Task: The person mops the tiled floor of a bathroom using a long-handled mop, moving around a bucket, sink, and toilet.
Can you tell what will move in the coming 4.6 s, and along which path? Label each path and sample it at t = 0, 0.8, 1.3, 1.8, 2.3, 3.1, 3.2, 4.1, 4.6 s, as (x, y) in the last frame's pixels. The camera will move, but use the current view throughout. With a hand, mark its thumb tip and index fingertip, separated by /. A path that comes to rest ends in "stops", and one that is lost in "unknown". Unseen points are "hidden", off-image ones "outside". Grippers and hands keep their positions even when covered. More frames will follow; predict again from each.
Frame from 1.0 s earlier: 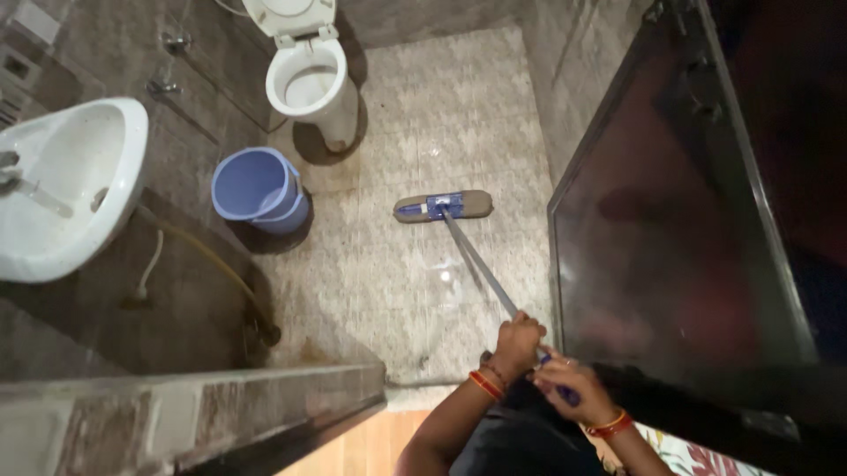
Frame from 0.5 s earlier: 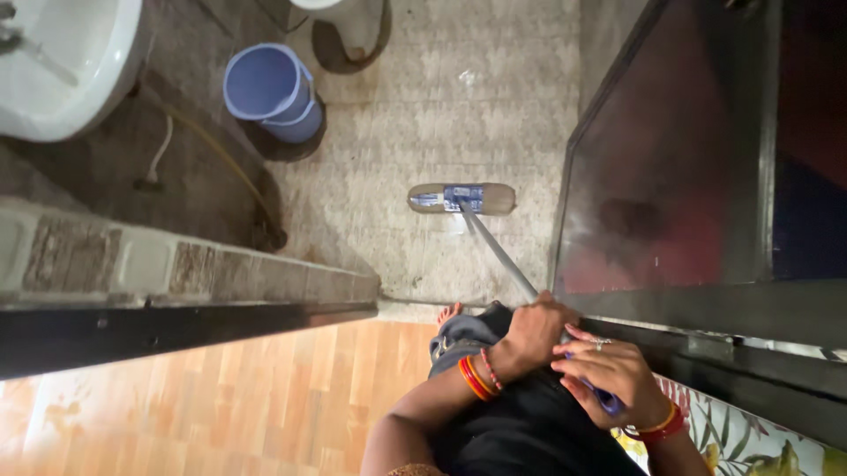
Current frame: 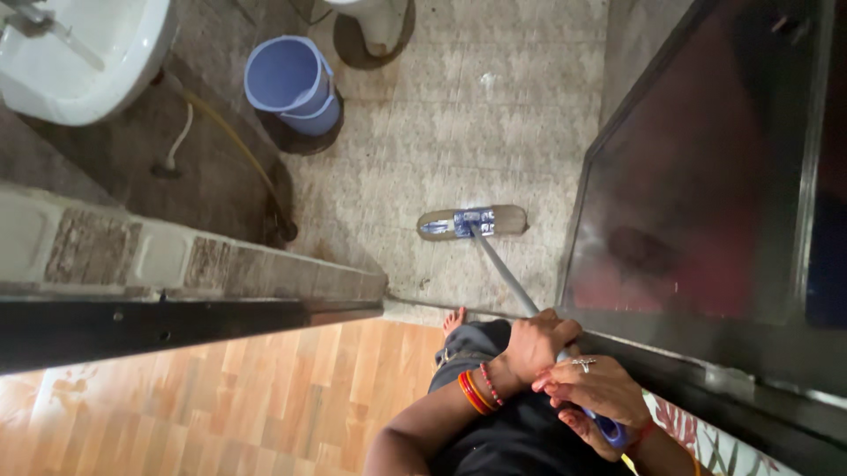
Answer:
flat mop with grey handle and blue head: (476, 233) (415, 114) (409, 128) (430, 241) (460, 297) (396, 183) (394, 181) (550, 277) (523, 212)
left hand: (577, 351)/(572, 337) (476, 238)/(476, 228) (475, 271)/(474, 259) (544, 355)/(544, 347) (577, 418)/(570, 396) (451, 290)/(455, 279) (455, 286)/(457, 276) (650, 394)/(635, 391) (588, 328)/(573, 332)
right hand: (559, 412)/(552, 392) (445, 265)/(442, 260) (457, 297)/(455, 293) (540, 413)/(541, 420) outside (444, 354)/(452, 352) (447, 350)/(453, 348) outside/(634, 470) (562, 408)/(558, 396)

